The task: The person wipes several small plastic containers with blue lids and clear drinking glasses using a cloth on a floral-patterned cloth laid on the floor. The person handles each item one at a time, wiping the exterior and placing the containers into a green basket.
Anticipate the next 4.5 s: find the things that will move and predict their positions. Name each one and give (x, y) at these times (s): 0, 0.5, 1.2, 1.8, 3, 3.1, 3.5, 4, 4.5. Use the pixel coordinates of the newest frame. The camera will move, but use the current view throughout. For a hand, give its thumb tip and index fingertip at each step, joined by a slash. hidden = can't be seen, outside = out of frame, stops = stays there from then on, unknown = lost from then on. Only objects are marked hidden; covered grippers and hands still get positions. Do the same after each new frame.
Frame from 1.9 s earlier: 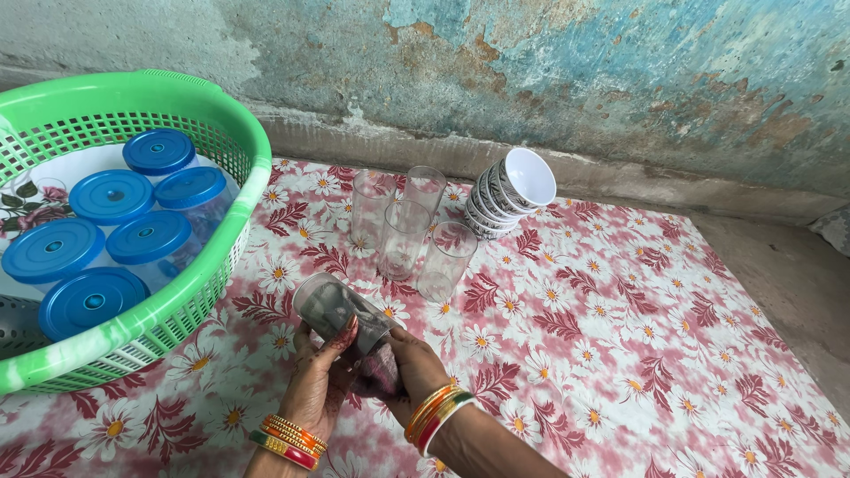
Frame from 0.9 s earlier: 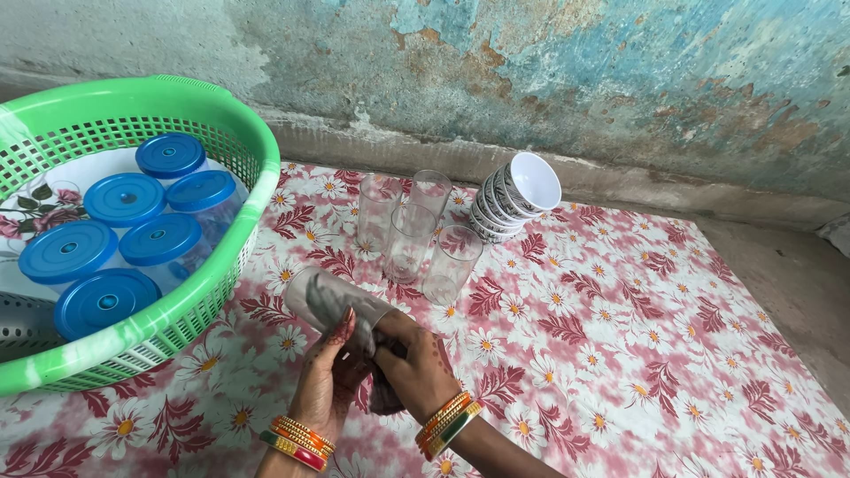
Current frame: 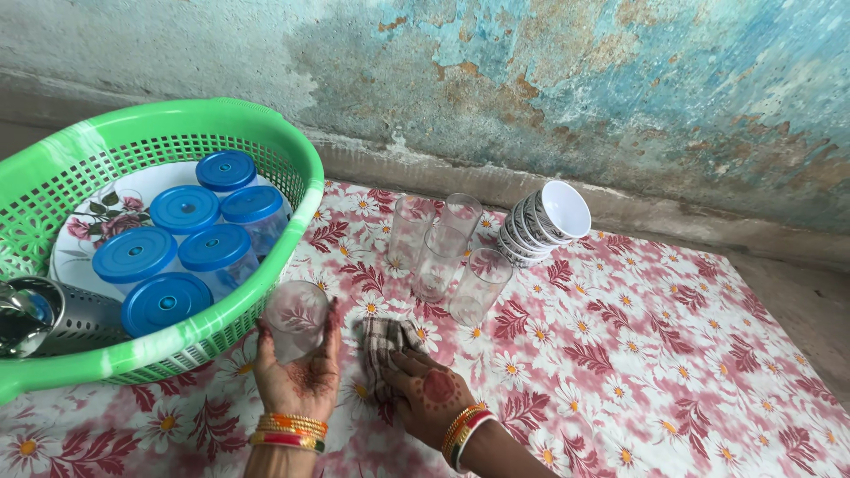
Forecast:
clear drinking glass: (438, 264) (438, 264) (438, 266) (404, 356) (397, 388) (418, 394) (397, 355) (355, 351) (367, 364)
checked wiping cloth: (384, 351) (381, 333) (436, 373) (421, 343) (443, 407) (460, 403) (438, 382) (396, 348) (387, 357)
left hand: (257, 320)/(308, 300) (341, 332)/(362, 327) (434, 281)/(432, 249) (381, 390)/(392, 372) (370, 397)/(379, 371) (370, 380)/(381, 368) (343, 380)/(361, 347) (368, 379)/(351, 340) (403, 382)/(361, 327)
right hand: (400, 397)/(388, 369) (382, 386)/(376, 337) (407, 407)/(406, 362) (440, 375)/(416, 335) (405, 415)/(394, 361) (421, 381)/(405, 376) (444, 327)/(412, 354) (389, 337)/(378, 312) (379, 374)/(371, 367)

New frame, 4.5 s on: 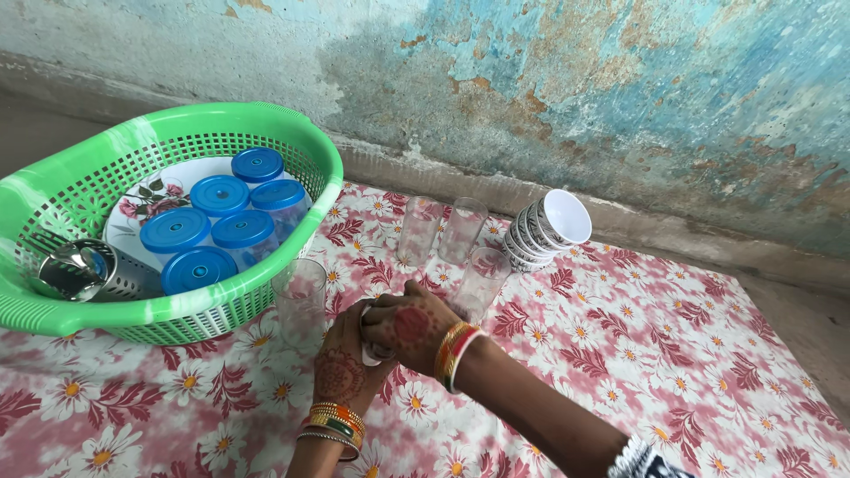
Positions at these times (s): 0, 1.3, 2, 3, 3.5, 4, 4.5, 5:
clear drinking glass: (301, 300) (301, 300) (320, 297) stops
clear drinking glass: (371, 336) (361, 286) (348, 239) (321, 266) stops
clear drinking glass: (479, 284) (479, 284) (479, 284) (481, 271) (387, 300) (393, 326) (392, 346) (391, 348)
checked wiping cloth: (389, 332) (415, 384) (415, 384) (415, 384) (415, 384) (437, 355) (415, 341) (421, 347)
left hand: (401, 355)/(367, 302) (353, 292)/(320, 263) (343, 312)/(296, 271) (360, 309)/(329, 275) (385, 315)/(395, 290) (373, 314)/(368, 307) (384, 354)/(393, 329) (373, 363)/(386, 338)
right hand: (380, 345)/(373, 338) (357, 324)/(363, 227) (318, 271)/(377, 188) (442, 288)/(467, 242) (438, 284)/(427, 260) (428, 340)/(423, 315) (397, 366)/(389, 314) (408, 374)/(408, 329)

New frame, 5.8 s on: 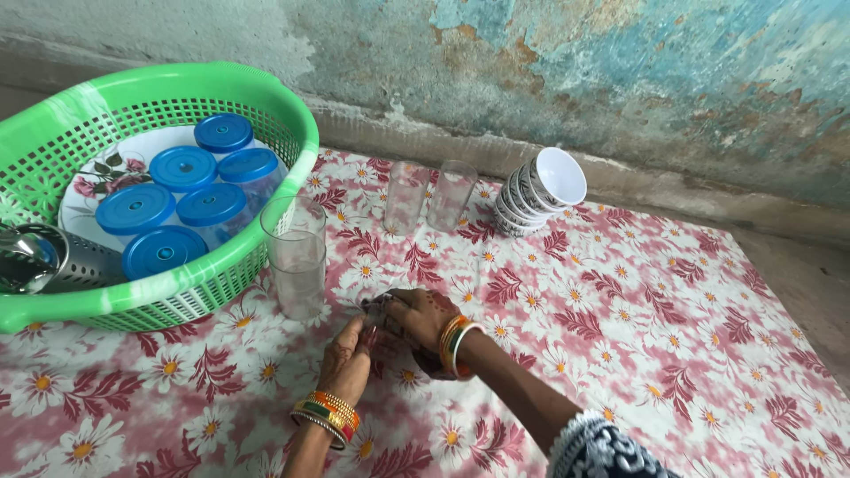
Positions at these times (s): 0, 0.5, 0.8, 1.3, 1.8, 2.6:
clear drinking glass: (382, 327) (394, 328) (384, 343) (376, 315) (361, 307) (370, 310)
checked wiping cloth: (418, 343) (438, 357) (414, 338) (442, 376) (423, 328) (394, 302)
left hand: (368, 333)/(381, 317) (368, 337)/(377, 324) (368, 319)/(377, 327) (338, 304)/(354, 301) (390, 328)/(350, 282) (391, 336)/(368, 270)
right hand: (390, 307)/(390, 296) (420, 329)/(415, 307) (404, 357)/(395, 309) (427, 321)/(414, 343) (406, 301)/(397, 260) (396, 331)/(372, 309)

